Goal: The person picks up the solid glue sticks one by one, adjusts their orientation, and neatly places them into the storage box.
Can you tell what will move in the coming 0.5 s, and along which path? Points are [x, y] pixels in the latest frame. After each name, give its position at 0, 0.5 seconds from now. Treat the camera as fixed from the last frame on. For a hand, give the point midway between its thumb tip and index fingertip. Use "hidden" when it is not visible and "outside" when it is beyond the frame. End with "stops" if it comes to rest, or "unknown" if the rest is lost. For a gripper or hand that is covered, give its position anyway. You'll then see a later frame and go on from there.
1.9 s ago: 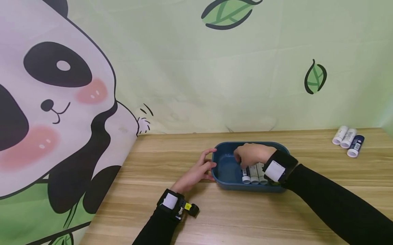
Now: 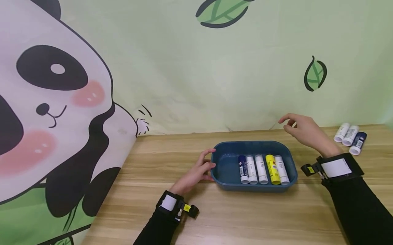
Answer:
right hand: [273, 125] [282, 122]

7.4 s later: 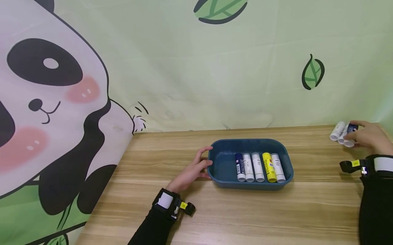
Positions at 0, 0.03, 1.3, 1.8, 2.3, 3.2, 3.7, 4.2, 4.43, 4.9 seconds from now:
navy and white glue stick: [351, 135] [351, 135] [335, 124] [324, 121] [316, 120] [296, 122] [284, 126] [275, 130] [272, 132] [264, 137]
right hand: [336, 129] [336, 129] [321, 119] [309, 115] [300, 115] [281, 118] [270, 121] [261, 126] [258, 128] [251, 133]

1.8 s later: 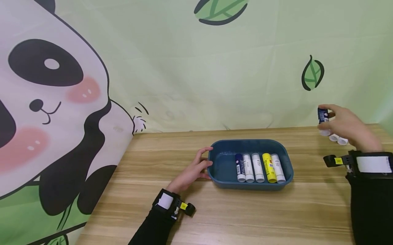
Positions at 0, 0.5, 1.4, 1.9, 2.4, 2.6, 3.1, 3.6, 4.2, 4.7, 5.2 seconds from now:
navy and white glue stick: [324, 121] [315, 121] [296, 123] [284, 126] [275, 131] [272, 133] [264, 137] [261, 140] [250, 152] [243, 157] [239, 160]
right hand: [309, 116] [300, 116] [281, 119] [270, 122] [261, 126] [258, 128] [250, 133] [247, 136] [236, 148] [230, 152] [226, 155]

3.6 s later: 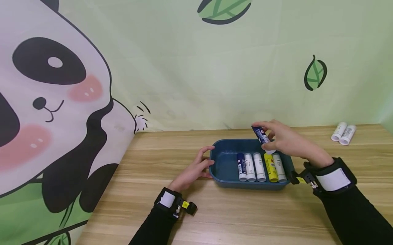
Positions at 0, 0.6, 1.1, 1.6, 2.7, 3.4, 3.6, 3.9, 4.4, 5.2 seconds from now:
navy and white glue stick: [263, 140] [252, 151] [245, 156] [241, 159] [239, 167] [239, 172] [239, 172] [239, 171] [239, 171] [238, 168]
right hand: [249, 135] [238, 147] [232, 152] [228, 154] [228, 162] [231, 165] [231, 165] [231, 163] [230, 162] [231, 147]

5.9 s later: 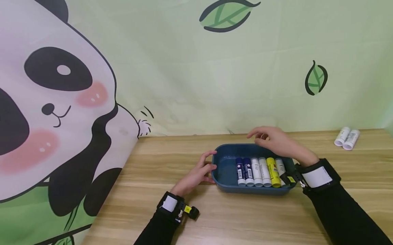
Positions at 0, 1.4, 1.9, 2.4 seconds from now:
right hand: [244, 138] [278, 120] [302, 113] [319, 110]

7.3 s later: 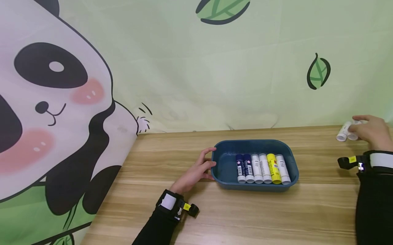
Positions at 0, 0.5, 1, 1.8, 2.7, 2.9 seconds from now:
white glue stick: hidden [345, 122] [343, 116] [325, 114] [308, 115] [305, 116]

